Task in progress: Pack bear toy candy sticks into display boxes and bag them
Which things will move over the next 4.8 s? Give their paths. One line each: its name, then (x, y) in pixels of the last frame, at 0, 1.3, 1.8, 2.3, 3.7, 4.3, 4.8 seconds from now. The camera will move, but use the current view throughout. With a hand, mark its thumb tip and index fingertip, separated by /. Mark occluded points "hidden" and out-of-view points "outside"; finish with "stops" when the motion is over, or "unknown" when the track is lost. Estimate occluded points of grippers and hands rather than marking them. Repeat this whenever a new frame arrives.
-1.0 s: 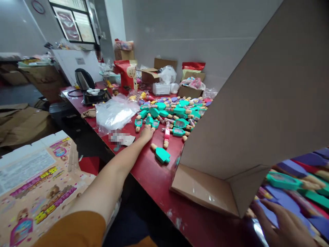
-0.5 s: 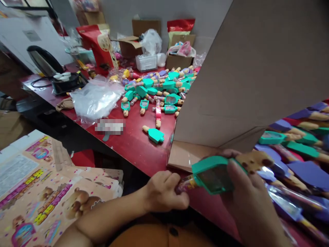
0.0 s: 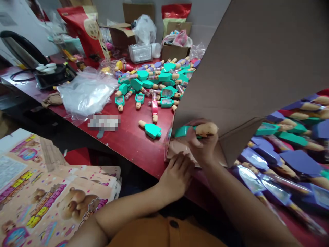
green bear candy stick: (185, 134) hidden (177, 127) stops
green bear candy stick: (139, 99) (139, 99) (138, 100) (105, 152) (185, 140) (177, 134) (177, 134)
cardboard display box: (234, 86) (245, 73) (260, 74) (260, 74) (228, 95) (228, 84) (238, 41)
left hand: (193, 177)/(193, 162) (195, 184)/(195, 168) (141, 98)/(137, 96) (90, 116)/(105, 110) (183, 173)/(185, 159) (157, 122)/(163, 122) unknown
right hand: (188, 125)/(191, 125) (176, 119)/(178, 111) (190, 172)/(198, 168) (178, 192)/(178, 178) (191, 129)/(196, 133) (185, 162)/(188, 164) (171, 170)/(169, 168)

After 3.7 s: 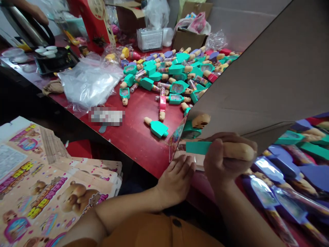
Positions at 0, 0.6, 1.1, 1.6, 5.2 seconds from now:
green bear candy stick: (200, 148) (189, 138) stops
green bear candy stick: hidden hidden hidden (162, 127) (180, 170)
cardboard display box: (257, 96) (269, 82) (283, 27) (246, 61) (246, 61)
left hand: (191, 179)/(194, 164) (168, 122)/(174, 122) unknown
right hand: (211, 137)/(218, 142) (196, 172)/(201, 175) (179, 176)/(177, 174) (231, 206)/(247, 180) (278, 143)/(258, 138)

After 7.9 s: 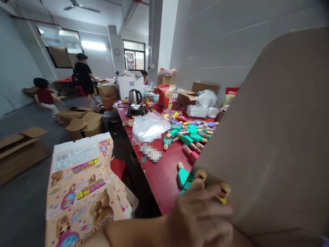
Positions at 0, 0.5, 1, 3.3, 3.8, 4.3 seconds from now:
yellow bear candy stick: hidden outside (251, 224) (223, 210) stops
yellow bear candy stick: hidden hidden hidden outside outside (227, 226)
cardboard display box: (272, 158) (272, 158) (272, 158) (272, 158) (272, 158) (262, 144)
left hand: (227, 236)/(230, 231) outside (222, 202)/(226, 198) outside (193, 242)/(194, 234) (177, 204)/(180, 203)

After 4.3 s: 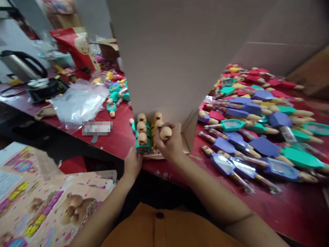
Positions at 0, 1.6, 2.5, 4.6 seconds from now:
yellow bear candy stick: (160, 139) (152, 143) stops
green bear candy stick: hidden (243, 113) (197, 112) (161, 121)
cardboard display box: (167, 72) (147, 73) stops
left hand: (139, 152)/(141, 150) (152, 139)/(164, 123) (154, 134)/(157, 123) (199, 171)/(195, 167)

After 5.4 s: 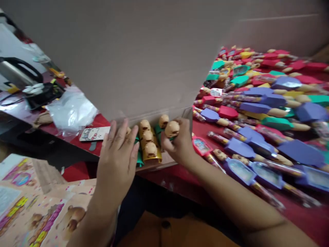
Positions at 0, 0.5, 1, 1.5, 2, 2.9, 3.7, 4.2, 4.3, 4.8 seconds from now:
purple bear candy stick: (240, 171) (268, 176) (214, 152) (175, 154) (162, 150) stops
red bear candy stick: (200, 146) (200, 146) (200, 146) (200, 146) (200, 146) (225, 154) (173, 131) (175, 132) (175, 132) (175, 123)
right hand: (163, 133)/(167, 128) (220, 159)/(224, 153) (235, 133)/(238, 138) (172, 147)/(179, 151) (197, 132)/(207, 129) (219, 128)/(226, 130) (171, 122)/(172, 116) (180, 127)/(183, 119) (180, 127)/(183, 120) (171, 122)/(175, 113)

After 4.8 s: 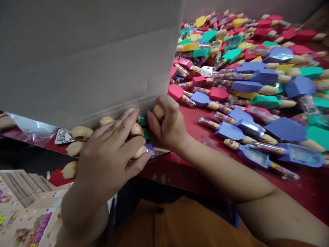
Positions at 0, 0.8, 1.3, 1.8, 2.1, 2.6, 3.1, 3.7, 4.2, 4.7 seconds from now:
red bear candy stick: (157, 119) (155, 113) (150, 117) stops
red bear candy stick: (176, 92) (176, 92) (172, 91) (198, 112) (198, 122) (156, 128) (159, 136) (155, 131) stops
red bear candy stick: hidden hidden hidden (168, 93) (168, 93) (168, 93) (168, 93) (168, 93) (175, 107) (185, 124)
left hand: (147, 150)/(142, 147) (144, 149)/(140, 142) (141, 146)/(136, 143) (146, 150)/(138, 143) (148, 149)/(139, 143) (148, 152)/(139, 145) (146, 150)/(139, 144) (146, 152)/(139, 145) (150, 158)/(139, 142) (140, 151)/(138, 142)
right hand: (151, 119)/(154, 107) (153, 114)/(154, 115) (166, 93)/(169, 89) (219, 109)/(226, 105) (214, 132)/(214, 117) (157, 132)/(158, 127) (154, 141)/(155, 123) (173, 99)/(179, 91) unknown

